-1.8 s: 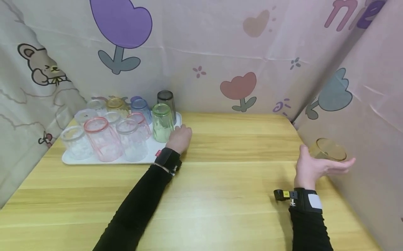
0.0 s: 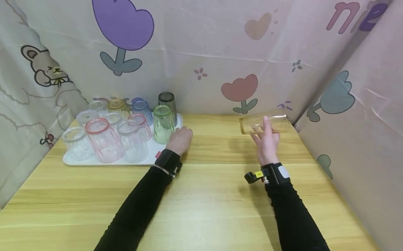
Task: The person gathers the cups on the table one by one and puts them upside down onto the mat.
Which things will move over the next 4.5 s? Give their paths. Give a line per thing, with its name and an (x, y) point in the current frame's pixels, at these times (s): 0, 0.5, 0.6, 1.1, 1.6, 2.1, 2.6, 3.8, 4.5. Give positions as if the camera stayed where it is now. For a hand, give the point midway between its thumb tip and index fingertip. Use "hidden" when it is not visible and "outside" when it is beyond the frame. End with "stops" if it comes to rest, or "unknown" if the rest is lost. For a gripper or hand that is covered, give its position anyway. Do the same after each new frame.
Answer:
tall yellow transparent cup: (263, 125) (237, 117) (233, 118) (214, 116) (208, 113) (191, 104) (179, 116) (165, 139) (163, 142)
left hand: (189, 139) (202, 125) (207, 121) (212, 119) (207, 113) (193, 96) (185, 104) (169, 127) (166, 130)
right hand: (272, 121) (242, 111) (238, 112) (220, 113) (214, 120) (202, 129) (182, 149) stops

